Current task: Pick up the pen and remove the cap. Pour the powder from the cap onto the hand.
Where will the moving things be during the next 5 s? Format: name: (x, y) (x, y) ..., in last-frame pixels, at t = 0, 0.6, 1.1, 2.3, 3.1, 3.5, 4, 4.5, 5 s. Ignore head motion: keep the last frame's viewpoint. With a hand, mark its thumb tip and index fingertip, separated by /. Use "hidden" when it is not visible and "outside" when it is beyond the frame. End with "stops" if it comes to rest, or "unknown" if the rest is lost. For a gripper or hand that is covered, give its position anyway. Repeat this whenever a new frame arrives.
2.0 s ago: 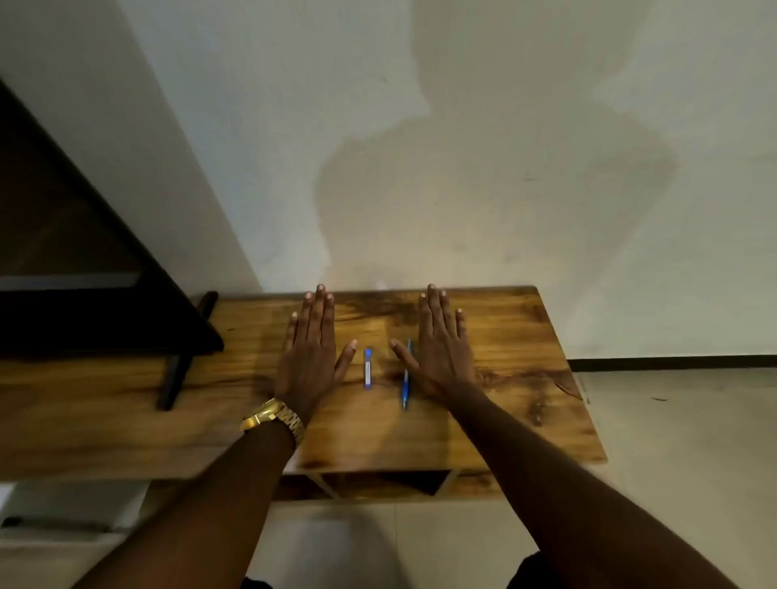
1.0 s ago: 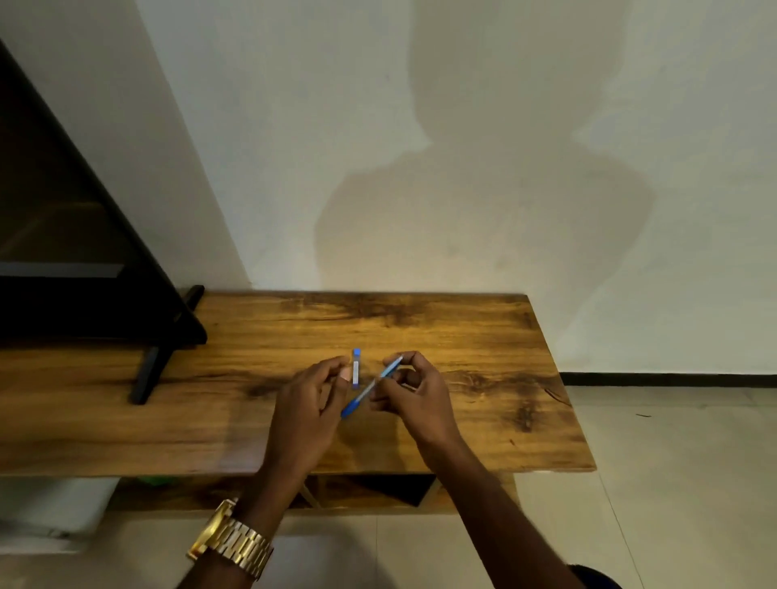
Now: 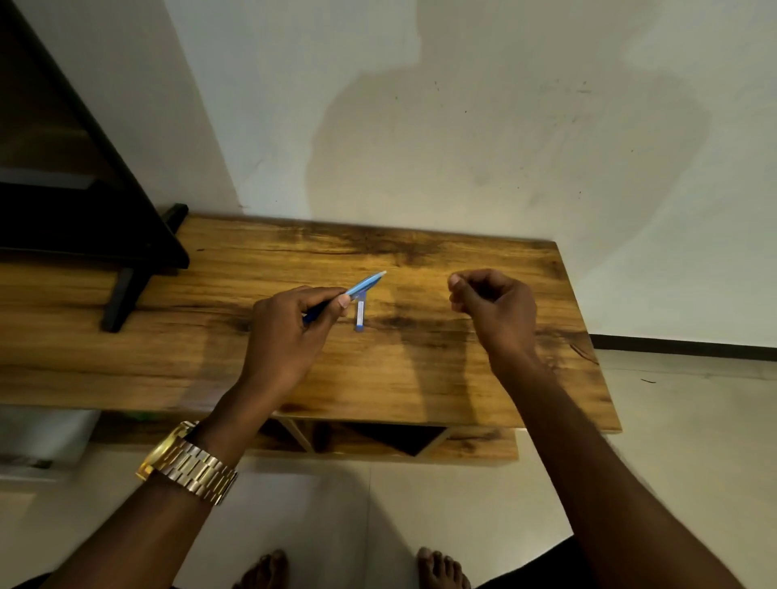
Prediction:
blue mechanical pencil: (344, 298) (348, 304) (353, 308) (378, 335) (395, 351) stops
clear pencil lead case: (361, 313) (361, 313) (361, 313) (361, 313) (361, 313) (356, 307) (379, 294) (392, 299) (376, 291)
blue lead case cap: (362, 295) (362, 295) (362, 295) (362, 295) (362, 295) (357, 289) (394, 278) (410, 287) hidden
small translucent pencil cap: (453, 282) (437, 299) (450, 305) stops
tiny pencil eraser: (384, 273) (389, 280) (397, 286) hidden (462, 295) stops
left hand: (341, 298)/(346, 291) (350, 302)/(355, 293) (356, 306)/(361, 298) (382, 332)/(380, 325) (391, 325)/(376, 324) (364, 308)/(353, 300) (377, 302)/(372, 295) (385, 308)/(383, 299) (372, 300)/(368, 291)
right hand: (455, 281)/(453, 283) (441, 297)/(444, 292) (458, 268)/(451, 267) (478, 285)/(478, 282) (528, 263)/(526, 261) (538, 259)/(533, 257) (450, 273)/(446, 267) (411, 291)/(409, 292) (473, 276)/(472, 278)

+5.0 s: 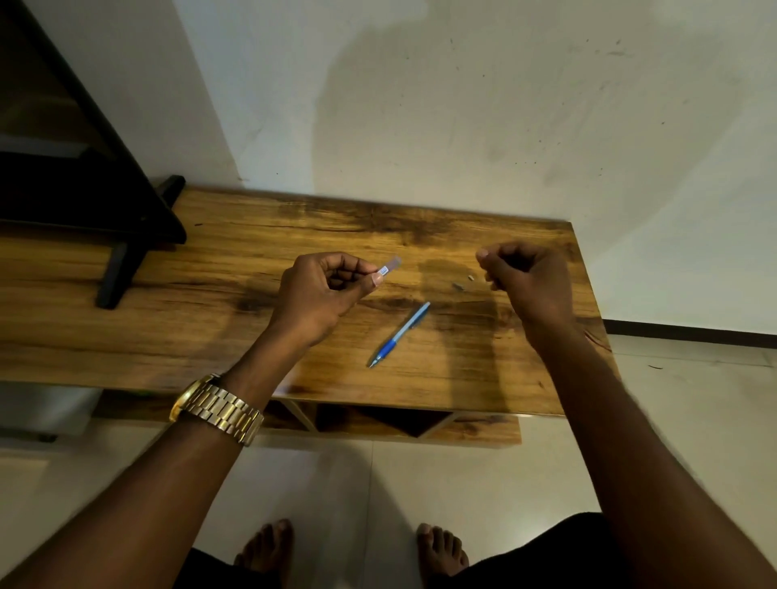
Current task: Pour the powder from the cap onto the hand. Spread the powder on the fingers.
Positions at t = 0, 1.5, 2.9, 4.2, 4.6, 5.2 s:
blue mechanical pencil: (401, 334) (401, 334) (401, 334) (408, 288) (399, 293) (390, 290)
clear pencil lead case: (382, 271) (442, 293) (370, 289) hidden hidden hidden
left hand: (378, 281)/(374, 271) (443, 288)/(438, 274) (366, 285)/(364, 283) (420, 289)/(427, 265) (428, 295)/(429, 274) (425, 286)/(413, 276)
right hand: (484, 256)/(483, 259) (470, 257)/(440, 246) (490, 264)/(474, 252) (467, 278)/(469, 237) (461, 270)/(466, 228) (437, 276)/(437, 235)

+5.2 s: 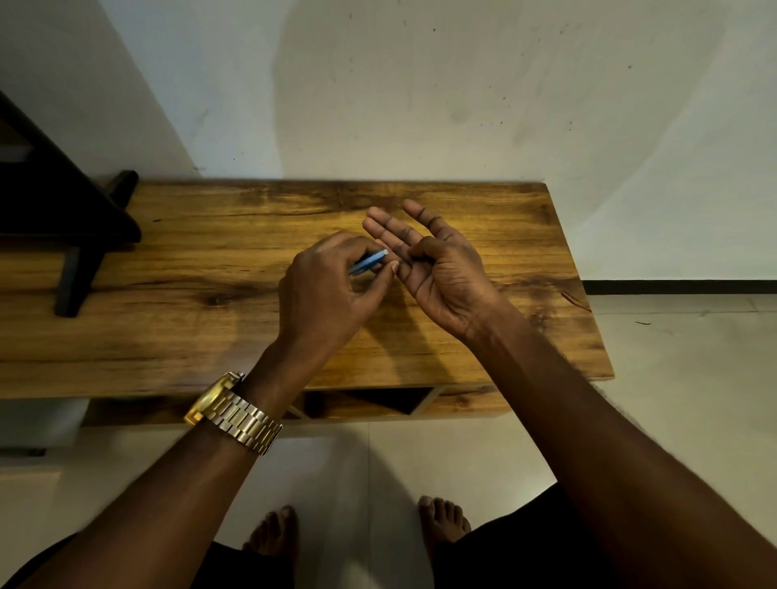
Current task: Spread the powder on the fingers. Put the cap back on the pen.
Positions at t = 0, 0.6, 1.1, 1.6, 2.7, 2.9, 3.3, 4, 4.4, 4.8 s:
blue mechanical pencil: (354, 270) (358, 275) (359, 274) (329, 253) (360, 254) stops
left hand: (391, 262)/(379, 253) (398, 270)/(391, 256) (391, 268)/(380, 259) (367, 243)/(359, 243) (373, 244)/(371, 232) stops
right hand: (404, 251)/(402, 208) (401, 260)/(400, 211) (396, 252)/(393, 206) (381, 241)/(381, 242) (421, 217)/(423, 214) (424, 214)/(423, 212) (424, 215)/(424, 213) (423, 215)/(423, 213) (419, 218)/(418, 216) (409, 232)/(402, 235)

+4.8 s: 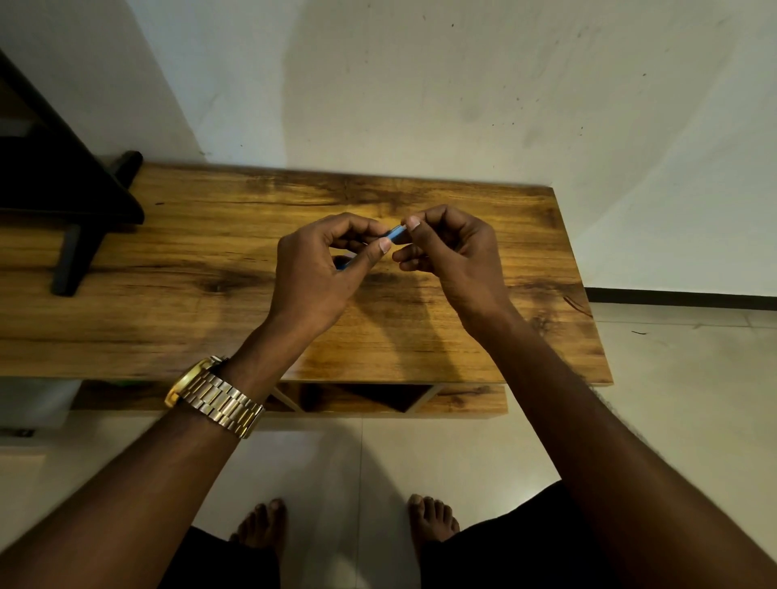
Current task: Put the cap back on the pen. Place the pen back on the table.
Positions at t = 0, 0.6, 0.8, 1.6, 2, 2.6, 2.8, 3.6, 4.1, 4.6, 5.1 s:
blue mechanical pencil: (370, 249) (366, 249) (358, 252) (357, 244) (363, 246) (357, 246) (359, 248) (362, 261) (349, 237) (350, 238) (364, 244)
small translucent pencil cap: hidden (435, 258) (435, 258) (435, 258) (435, 258) (435, 258) (435, 258) (435, 258) (435, 258) (430, 252) (403, 217)
tiny pencil eraser: hidden (450, 249) (450, 249) (410, 213) (398, 219) (397, 222) (399, 223) (400, 242) (375, 203) (374, 205) (395, 217)
left hand: (382, 240)/(380, 228) (367, 225)/(370, 216) (358, 230)/(360, 219) (367, 237)/(369, 223) (374, 241)/(376, 227) (370, 239)/(375, 225) (370, 242)/(374, 229) (375, 257)/(381, 240) (358, 232)/(358, 217) (356, 234)/(358, 220) (371, 241)/(373, 226)
right hand: (417, 227)/(410, 230) (476, 242)/(474, 239) (472, 248)/(470, 240) (417, 216)/(415, 212) (406, 225)/(405, 218) (413, 226)/(409, 222) (412, 227)/(409, 223) (410, 247)/(407, 239) (467, 269)/(467, 263) (430, 244)/(431, 240) (413, 222)/(405, 212)

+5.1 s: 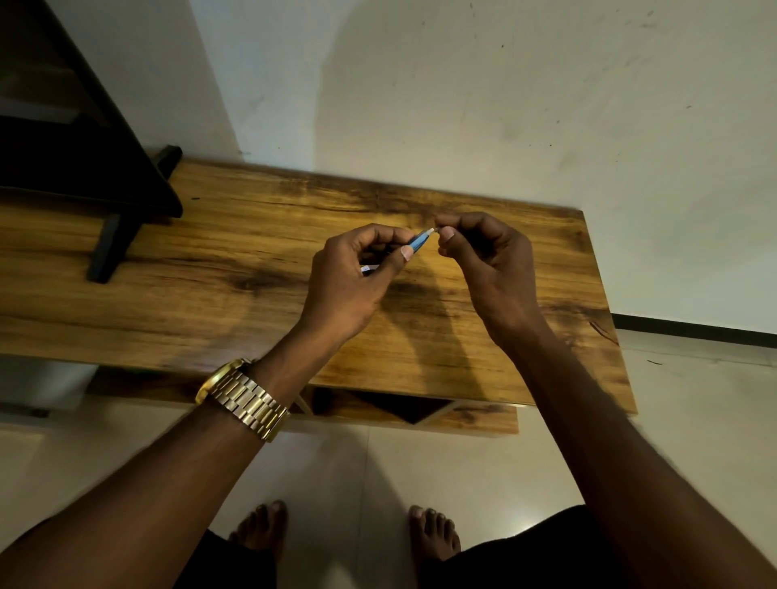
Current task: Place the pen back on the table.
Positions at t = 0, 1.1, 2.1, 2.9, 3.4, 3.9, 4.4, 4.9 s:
blue mechanical pencil: (401, 254) (401, 264) (383, 314) (386, 326) stops
clear pencil lead case: (369, 267) hidden hidden (384, 253) (412, 258) (410, 256) (412, 261) (399, 256)
blue lead case cap: hidden hidden (480, 296) (466, 246) (437, 240) (437, 243) (437, 255) (418, 247)
small translucent pencil cap: (439, 230) (437, 242) (419, 294) (429, 305) stops
left hand: (405, 252)/(408, 237) (409, 262)/(412, 248) (393, 287)/(390, 274) (377, 266)/(372, 255) (398, 269)/(398, 256) (397, 266)/(397, 253) (395, 271)/(395, 256) (388, 264)/(385, 253)
right hand: (448, 235)/(441, 225) (440, 248)/(438, 232) (482, 297)/(484, 287) (470, 252)/(468, 246) (442, 245)/(440, 240) (444, 248)/(441, 241) (444, 260)/(441, 257) (443, 264)/(441, 250)

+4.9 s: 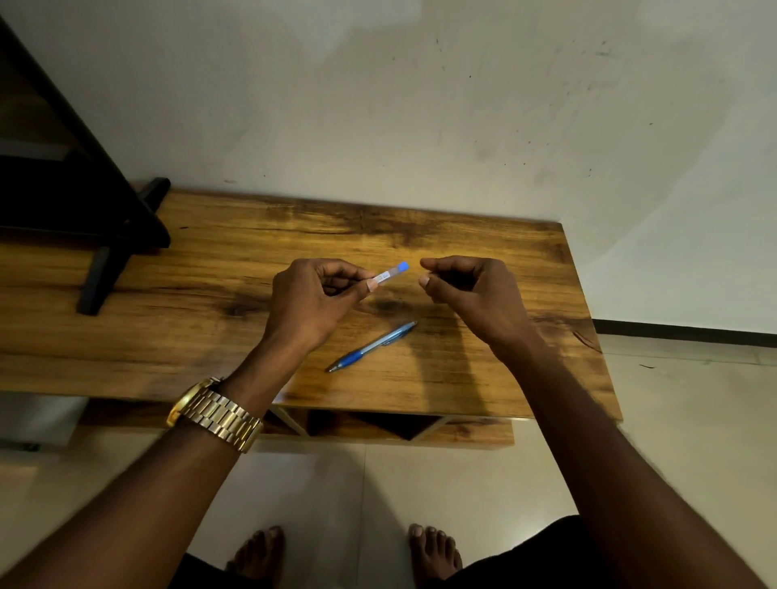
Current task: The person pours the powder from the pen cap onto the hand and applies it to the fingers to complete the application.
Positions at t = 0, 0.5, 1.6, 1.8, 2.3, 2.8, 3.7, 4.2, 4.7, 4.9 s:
blue mechanical pencil: (371, 347) (373, 346) (654, 153) (622, 152) (544, 186) (526, 208) (505, 210) (486, 217) (515, 207) (530, 208)
clear pencil lead case: (384, 276) (365, 289) (370, 296) (364, 293) stops
blue lead case cap: (402, 267) (381, 284) (385, 289) (380, 286) stops
small translucent pencil cap: (414, 323) (416, 330) (747, 69) (721, 63) (629, 119) (606, 145) (575, 140) (553, 138) (591, 126) (610, 132)
left hand: (372, 285)/(369, 275) (355, 288)/(351, 281) (382, 319)/(387, 335) (377, 299)/(394, 319) (354, 271)/(405, 297) (390, 371)/(388, 321) (390, 366)/(386, 311) stops
right hand: (425, 283)/(423, 269) (416, 336)/(409, 323) (701, 54)/(644, 165) (670, 52)/(630, 156) (609, 116)/(569, 195) (606, 122)/(564, 206) (556, 123)/(527, 209) (542, 114)/(515, 210) (575, 116)/(541, 206) (596, 117)/(557, 205)

